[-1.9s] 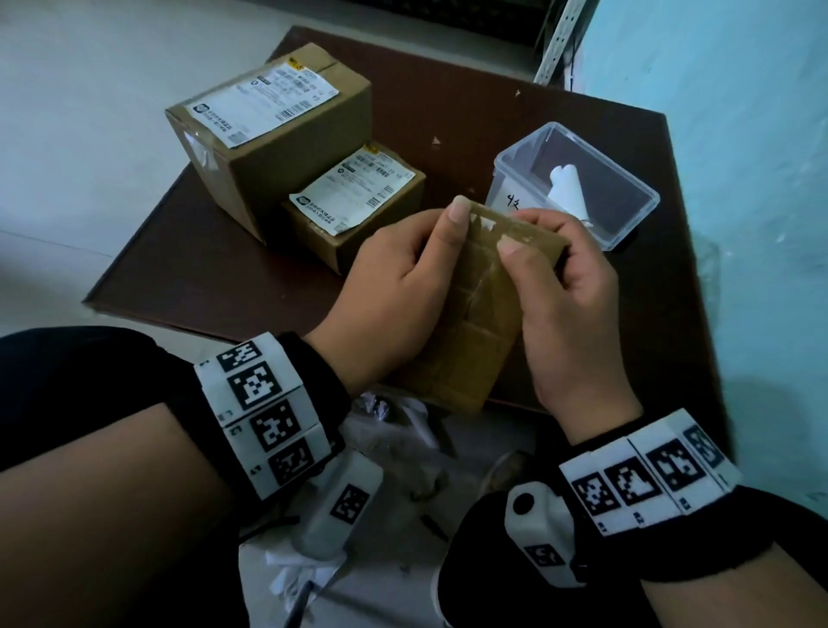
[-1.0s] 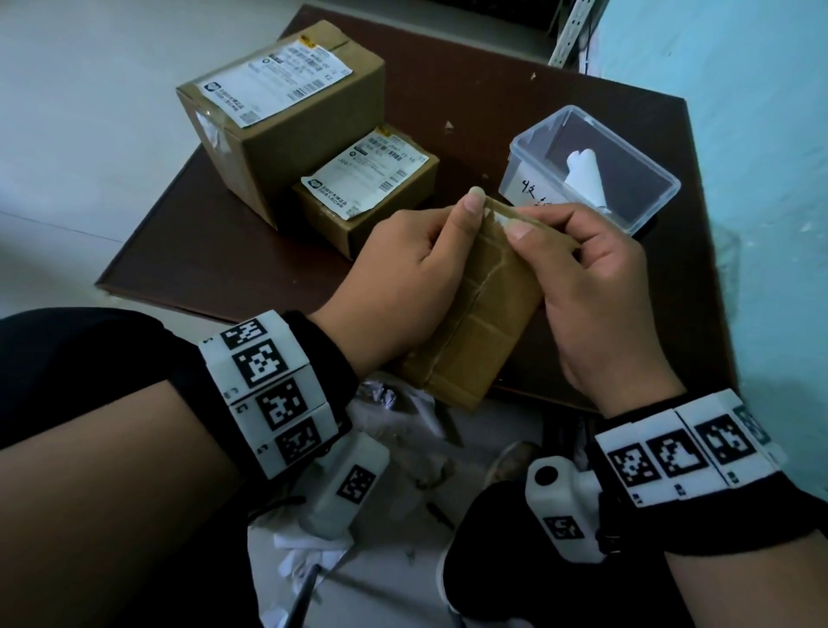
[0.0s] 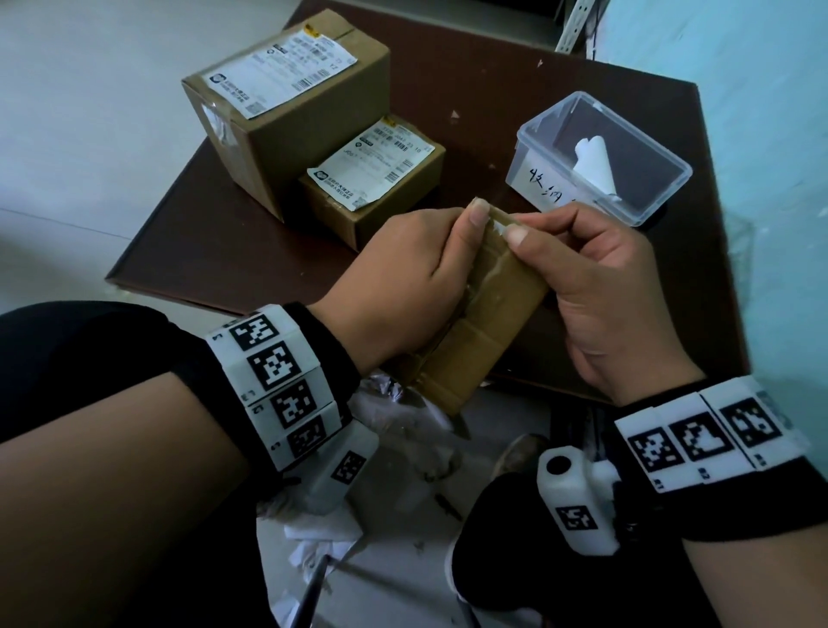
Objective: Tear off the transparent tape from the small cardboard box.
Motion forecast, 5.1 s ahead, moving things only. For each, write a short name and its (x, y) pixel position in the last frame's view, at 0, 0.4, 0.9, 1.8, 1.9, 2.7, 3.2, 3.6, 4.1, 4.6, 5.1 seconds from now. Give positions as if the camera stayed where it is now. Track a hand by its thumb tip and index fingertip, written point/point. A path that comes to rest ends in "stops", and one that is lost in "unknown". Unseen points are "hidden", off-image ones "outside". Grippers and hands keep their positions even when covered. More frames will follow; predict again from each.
small taped brown cardboard box: (475, 308) (474, 310) (479, 314) (475, 317) (475, 317) (472, 322) (471, 324) (467, 316) (469, 311) (472, 327) (474, 333)
left hand: (481, 203)/(481, 263) (485, 208)/(478, 267) (492, 208)/(486, 260) (485, 201)/(477, 276) (484, 201)/(464, 280) (477, 210)/(455, 284) (483, 206)/(464, 279) (482, 200)/(459, 277) (482, 194)/(460, 275) (485, 211)/(461, 284) (487, 221)/(469, 293)
right hand: (514, 234)/(514, 228) (510, 235)/(513, 229) (509, 235)/(518, 230) (511, 230)/(516, 232) (510, 234)/(508, 229) (496, 237)/(485, 235) (507, 236)/(497, 227) (515, 237)/(497, 223) (527, 236)/(501, 221) (506, 236)/(496, 231) (500, 239)/(495, 240)

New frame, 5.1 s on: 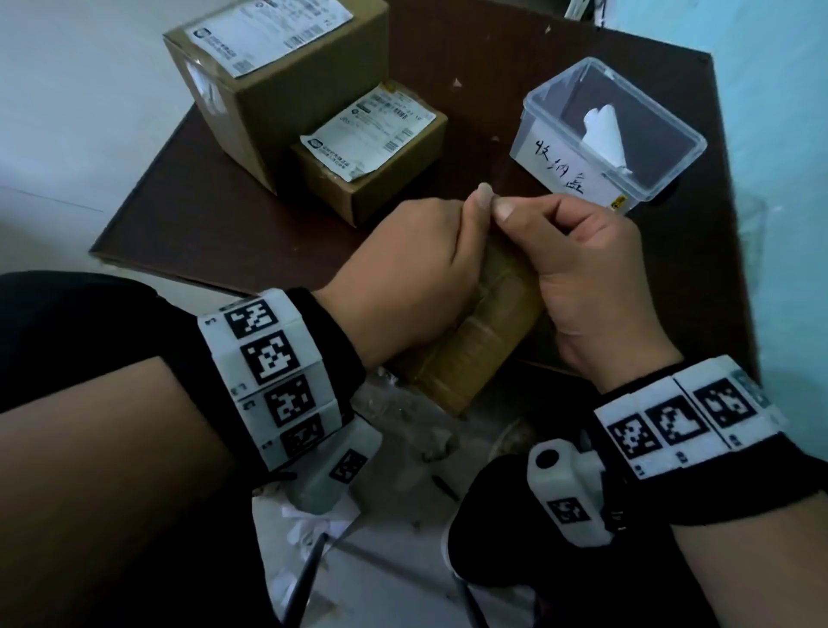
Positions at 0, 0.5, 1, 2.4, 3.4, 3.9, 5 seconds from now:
small taped brown cardboard box: (475, 311) (470, 298) (468, 289) (463, 304) (462, 307) (454, 316) (451, 317)
left hand: (491, 190)/(471, 268) (485, 178)/(468, 255) (485, 163)/(462, 248) (486, 180)/(462, 256) (479, 192)/(463, 266) (480, 207)/(455, 272) (482, 204)/(454, 270)
right hand: (504, 211)/(498, 212) (512, 206)/(501, 203) (520, 207)/(503, 193) (505, 207)/(493, 205) (507, 206)/(498, 224) (500, 217)/(487, 244) (491, 225)/(474, 217)

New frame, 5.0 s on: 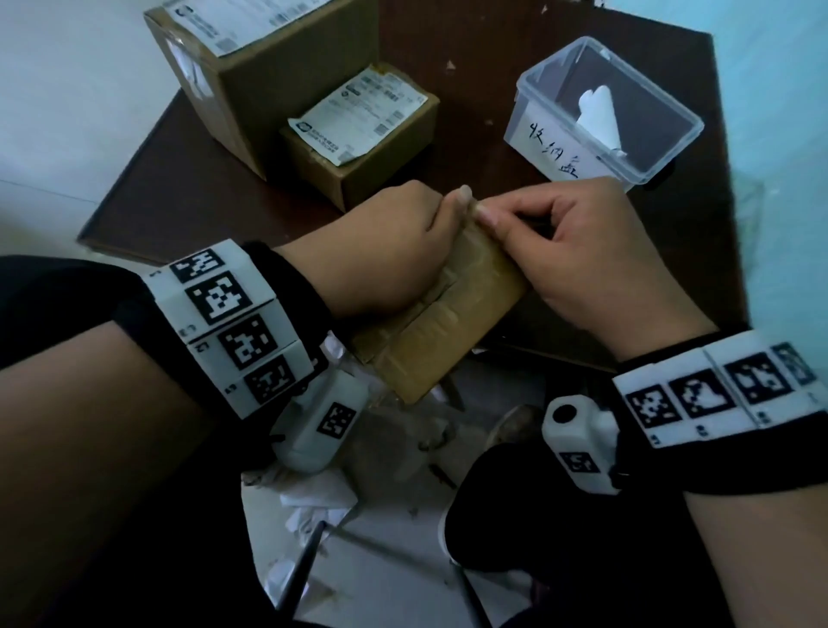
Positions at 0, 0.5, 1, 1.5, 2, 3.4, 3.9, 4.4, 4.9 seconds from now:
small taped brown cardboard box: (442, 303) (439, 290) (440, 291) (444, 288) (467, 287) (449, 272) (449, 275) (458, 292) (478, 259)
left hand: (473, 187)/(445, 256) (471, 172)/(446, 244) (470, 172)/(448, 240) (468, 160)/(445, 231) (484, 168)/(466, 241) (459, 149)/(451, 223) (459, 151)/(449, 226) (461, 180)/(447, 235) (505, 168)/(488, 120)
right hand: (481, 208)/(464, 201) (484, 210)/(465, 185) (485, 207)/(470, 184) (488, 198)/(481, 180) (537, 167)/(511, 174) (503, 203)/(484, 169) (501, 199)/(487, 167) (490, 186)/(493, 174) (562, 134)/(534, 106)

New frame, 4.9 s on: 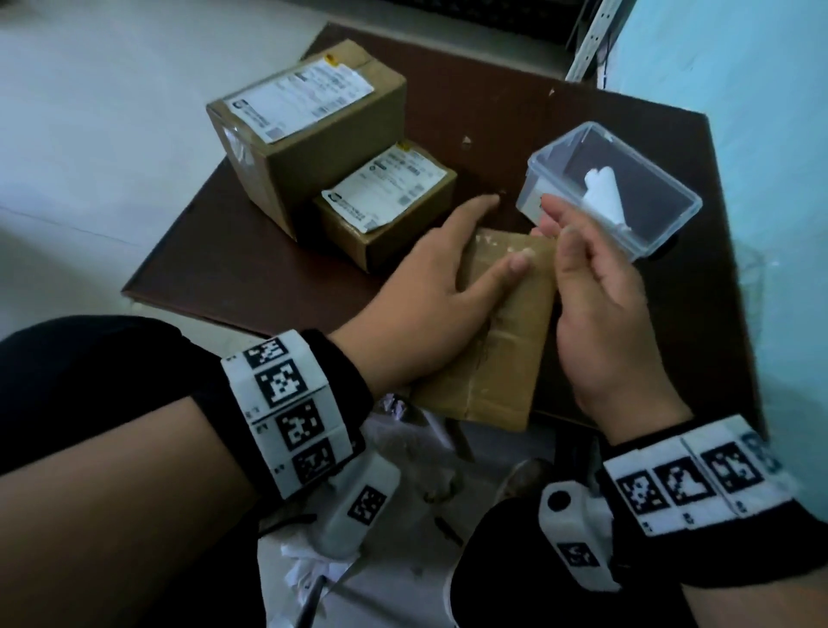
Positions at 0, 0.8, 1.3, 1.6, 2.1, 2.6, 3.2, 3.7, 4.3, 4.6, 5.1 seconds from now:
small taped brown cardboard box: (492, 326) (504, 347) (509, 351) (512, 358) (526, 354) (537, 350) (528, 328) (500, 340) (503, 344) (493, 346) (525, 328)
left hand: (518, 248)/(503, 202) (520, 256)/(524, 263) (532, 248)/(525, 265) (530, 265)/(538, 260) (538, 235)/(528, 260) (528, 257)/(525, 223) (548, 224)/(547, 231) (522, 216)/(510, 247) (531, 225)/(520, 248) (515, 233)/(498, 257) (530, 243)/(528, 238)
right hand: (570, 223)/(544, 195) (580, 251)/(558, 230) (587, 251)/(616, 212) (598, 257)/(621, 222) (591, 249)/(618, 219) (617, 212)/(540, 244) (592, 229)/(543, 291) (548, 243)/(530, 324) (551, 242)/(518, 311) (536, 246)/(507, 320) (574, 231)/(534, 294)

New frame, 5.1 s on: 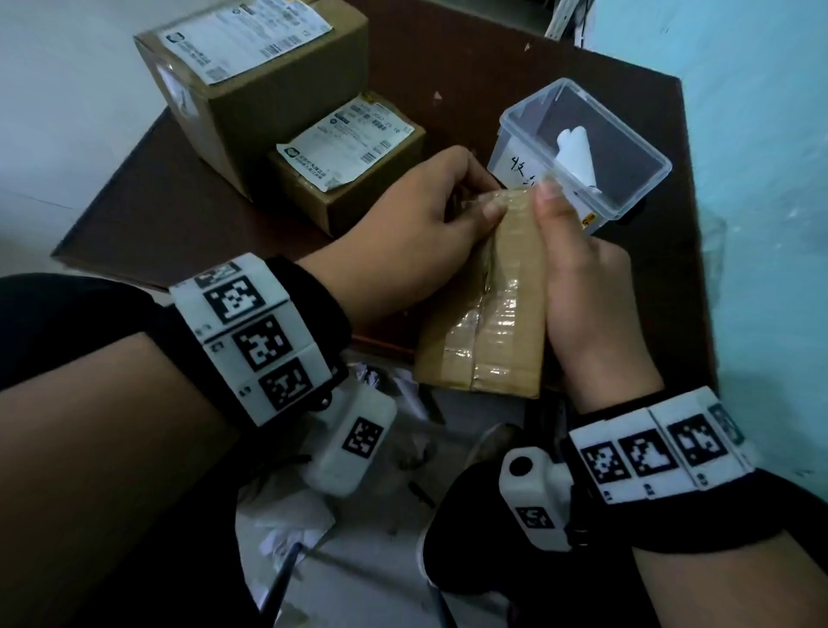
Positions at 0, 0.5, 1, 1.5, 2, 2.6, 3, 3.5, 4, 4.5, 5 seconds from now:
small taped brown cardboard box: (493, 291) (476, 306) (501, 279) (503, 276) (501, 277) (497, 275) (497, 276) (496, 275) (498, 268) (474, 272) (495, 269)
left hand: (498, 201)/(497, 196) (487, 161)/(457, 207) (494, 199)/(512, 188) (488, 201)/(505, 177) (493, 195)/(503, 177) (501, 191)/(503, 178) (493, 192)/(507, 174) (501, 187)/(508, 174) (511, 180)/(514, 148) (506, 149)/(493, 169) (512, 162)/(501, 138)
right hand: (543, 187)/(503, 255) (512, 197)/(500, 273) (554, 174)/(523, 242) (565, 165)/(528, 241) (558, 170)/(528, 228) (560, 164)/(528, 235) (562, 160)/(530, 238) (564, 164)/(526, 231) (581, 159)/(515, 212) (550, 192)/(515, 198) (574, 179)/(548, 185)

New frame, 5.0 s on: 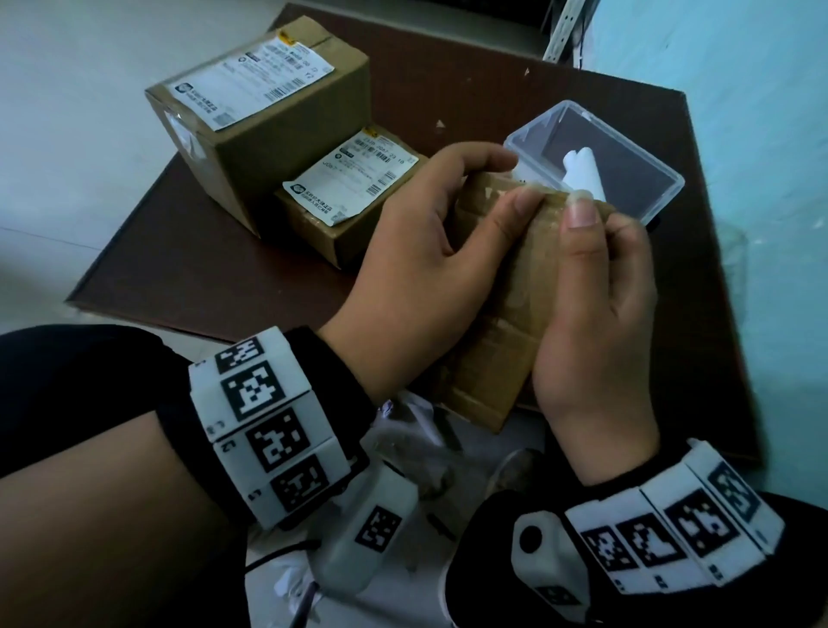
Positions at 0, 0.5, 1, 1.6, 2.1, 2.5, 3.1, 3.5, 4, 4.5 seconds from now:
small taped brown cardboard box: (507, 300) (501, 310) (503, 302) (491, 318) (488, 322) (483, 317) (469, 330) (505, 315) (478, 323) (495, 325)
left hand: (519, 191)/(506, 167) (510, 181)/(497, 193) (516, 202)/(515, 181) (516, 203)/(507, 175) (511, 179)/(486, 200) (482, 190)/(492, 207) (493, 156)/(454, 227) (504, 202)/(507, 198) (487, 156)/(459, 218) (492, 167)/(447, 224)
right hand: (586, 207)/(558, 212) (572, 215)/(557, 217) (584, 204)/(560, 227) (571, 213)/(534, 230) (555, 226)/(519, 234) (567, 216)/(531, 249) (555, 215)/(507, 252) (595, 192)/(537, 229) (555, 204)/(519, 238) (547, 202)/(517, 240)

